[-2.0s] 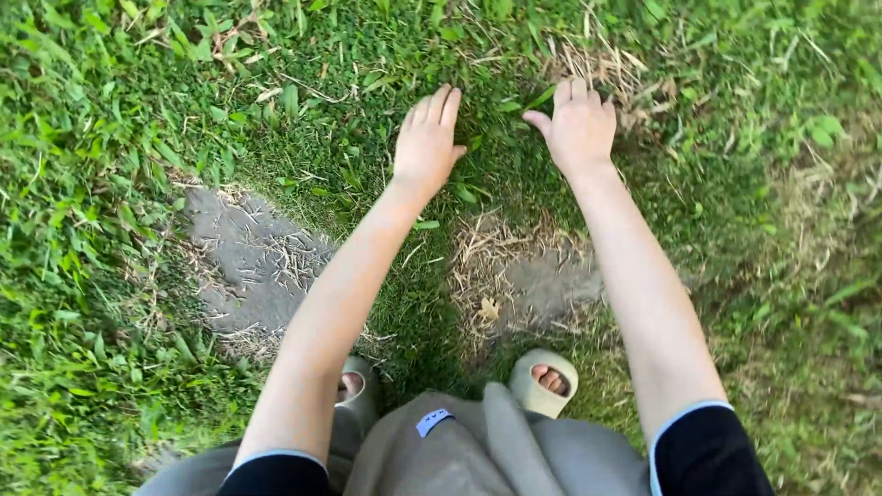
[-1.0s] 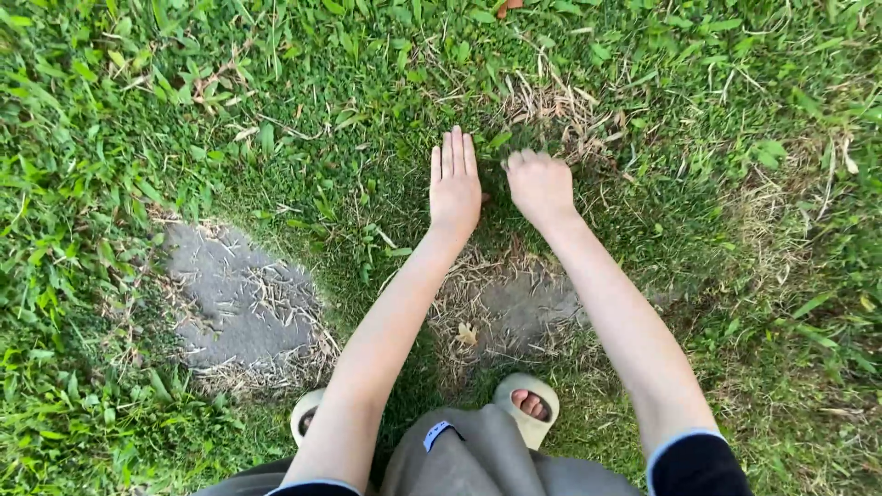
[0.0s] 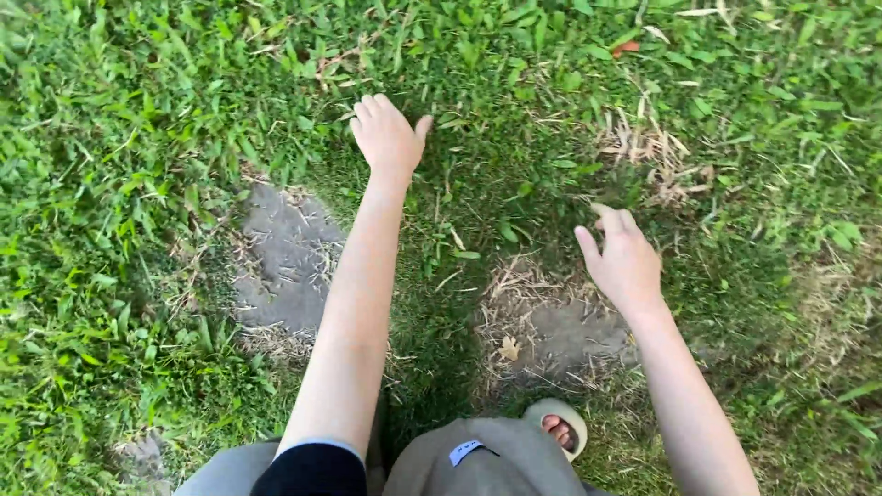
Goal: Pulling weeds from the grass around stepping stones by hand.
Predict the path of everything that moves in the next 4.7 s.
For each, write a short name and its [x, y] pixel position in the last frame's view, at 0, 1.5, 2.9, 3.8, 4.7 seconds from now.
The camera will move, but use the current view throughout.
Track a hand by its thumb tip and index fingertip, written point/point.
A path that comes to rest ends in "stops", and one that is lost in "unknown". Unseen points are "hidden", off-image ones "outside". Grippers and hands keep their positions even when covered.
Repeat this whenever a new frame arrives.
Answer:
left hand: [424, 117]/[387, 104] [393, 130]/[380, 132] [377, 122]/[349, 129] [389, 127]/[377, 134] [367, 55]/[358, 48]
right hand: [578, 231]/[597, 208] [450, 108]/[479, 98] [443, 129]/[442, 120] [450, 94]/[458, 99] [441, 112]/[472, 105]

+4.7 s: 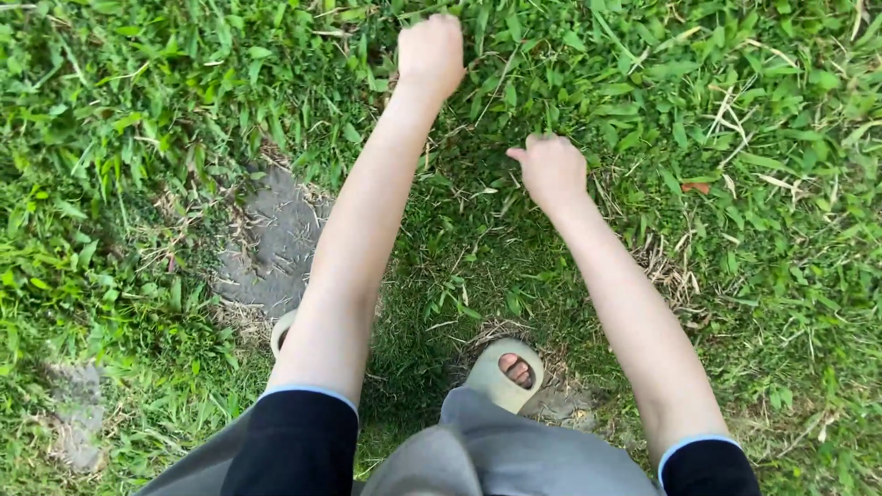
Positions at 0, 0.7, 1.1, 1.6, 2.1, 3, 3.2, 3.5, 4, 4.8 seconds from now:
left hand: [446, 45]/[439, 33] [447, 165]/[411, 161] [459, 182]/[455, 174] [498, 239]/[488, 231] [445, 143]/[444, 118] [521, 146]/[516, 132] [514, 155]/[517, 142] [473, 174]/[471, 167] [512, 169]/[486, 136] [474, 191]/[467, 192]
right hand: [505, 151]/[538, 153] [509, 191]/[527, 206] [574, 180]/[602, 193] [529, 160]/[537, 170] [548, 194]/[579, 188] [607, 225]/[623, 231] [621, 170]/[658, 176] [607, 169]/[617, 189] [566, 233]/[576, 230] [653, 170]/[666, 184]

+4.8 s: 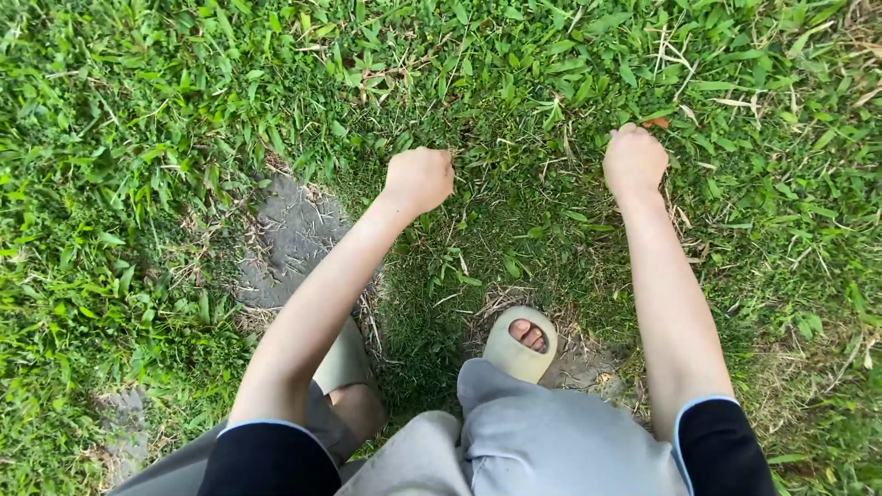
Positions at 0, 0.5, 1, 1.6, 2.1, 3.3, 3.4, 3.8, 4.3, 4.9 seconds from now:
small dry brown leaf: [453, 153] [441, 155] [431, 219] hidden hidden hidden hidden hidden hidden hidden
tuft of green weeds: hidden hidden hidden hidden hidden [329, 120] [368, 125] hidden hidden hidden
left hand: [444, 166]/[440, 171] [431, 164]/[426, 176] [422, 216]/[420, 222] [218, 121]/[218, 95] [299, 133]/[287, 124] [308, 149]/[303, 153] [298, 123]/[289, 139] [305, 91]/[278, 88] [283, 101]/[285, 103] [223, 111]/[213, 120]
right hand: [613, 129]/[629, 140] [505, 165]/[520, 147] [437, 219]/[443, 215] [376, 95]/[397, 39] [314, 121]/[323, 111] [316, 134]/[337, 148] [349, 139]/[368, 159] [297, 80]/[320, 65] [338, 137]/[351, 150] [262, 116]/[282, 70]

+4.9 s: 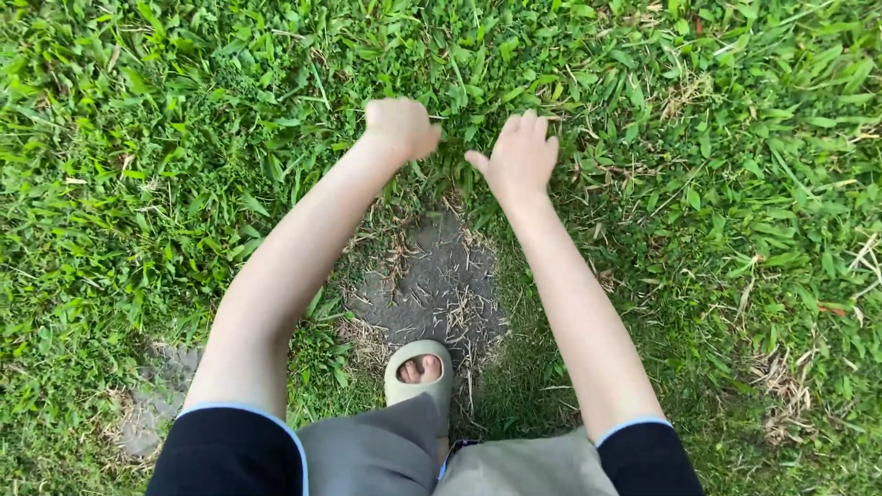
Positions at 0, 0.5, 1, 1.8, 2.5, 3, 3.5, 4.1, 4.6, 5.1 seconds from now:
left hand: [437, 136]/[415, 137] [425, 103]/[377, 85] [410, 147]/[407, 151] [382, 137]/[382, 140] [405, 65]/[377, 99] [369, 38]/[365, 26] [401, 36]/[412, 27] outside outside outside
right hand: [476, 159]/[521, 129] [496, 178]/[502, 190] [501, 169]/[519, 177] [518, 209]/[525, 224] [577, 107]/[592, 103] [793, 16]/outside outside outside outside outside

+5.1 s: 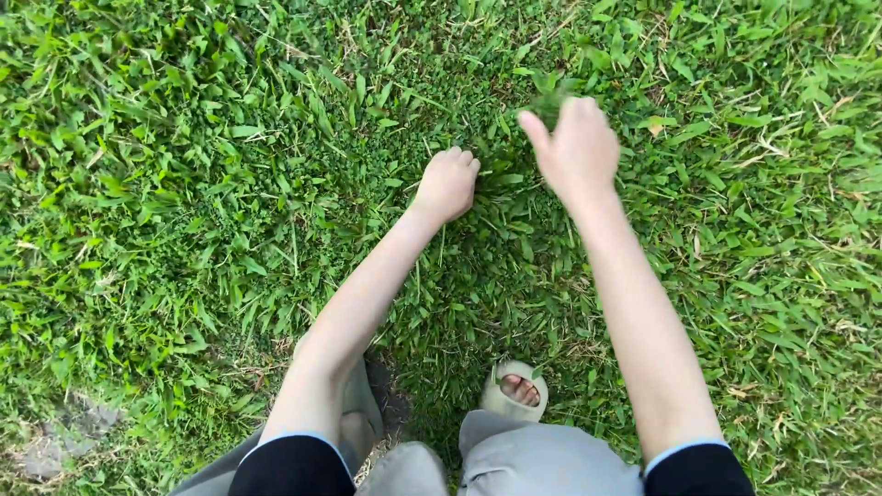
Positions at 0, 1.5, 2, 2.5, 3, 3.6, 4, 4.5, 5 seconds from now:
left hand: [469, 177]/[470, 173] [463, 202]/[459, 204] [526, 218]/[505, 214] [405, 168]/[361, 153] [395, 161]/[375, 150] [409, 148]/[368, 138] [397, 141]/[377, 136] [388, 159]/[378, 155] [398, 158]/[367, 160]
right hand: [518, 115]/[557, 123] [468, 197]/[470, 193] [567, 224]/[572, 229] [516, 195]/[555, 187] [508, 191]/[521, 195] [517, 197]/[530, 204] [521, 201]/[531, 205] [521, 205]/[532, 207] [586, 232]/[593, 245]

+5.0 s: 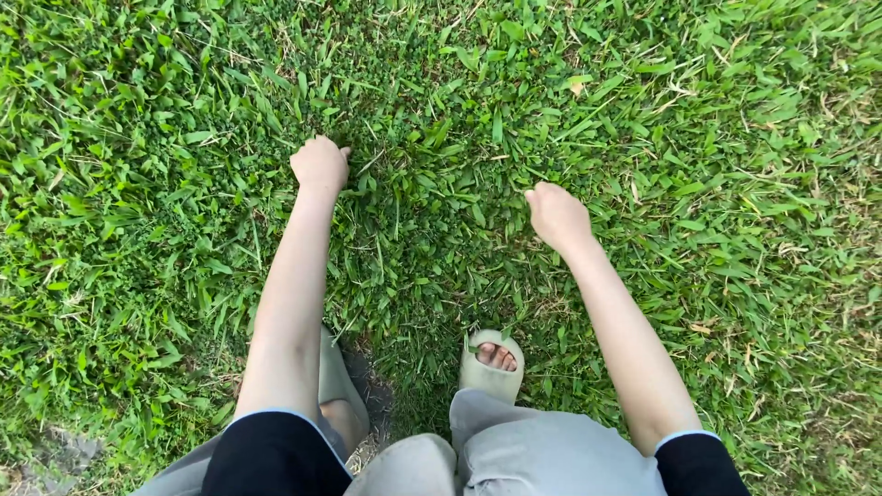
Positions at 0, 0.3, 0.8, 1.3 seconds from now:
left hand: [350, 153]/[321, 159] [335, 175]/[330, 174] [420, 206]/[417, 205] [348, 162]/[313, 153]
right hand: [528, 194]/[538, 207] [531, 195]/[537, 204] [507, 168]/[516, 147] [482, 175]/[488, 157]

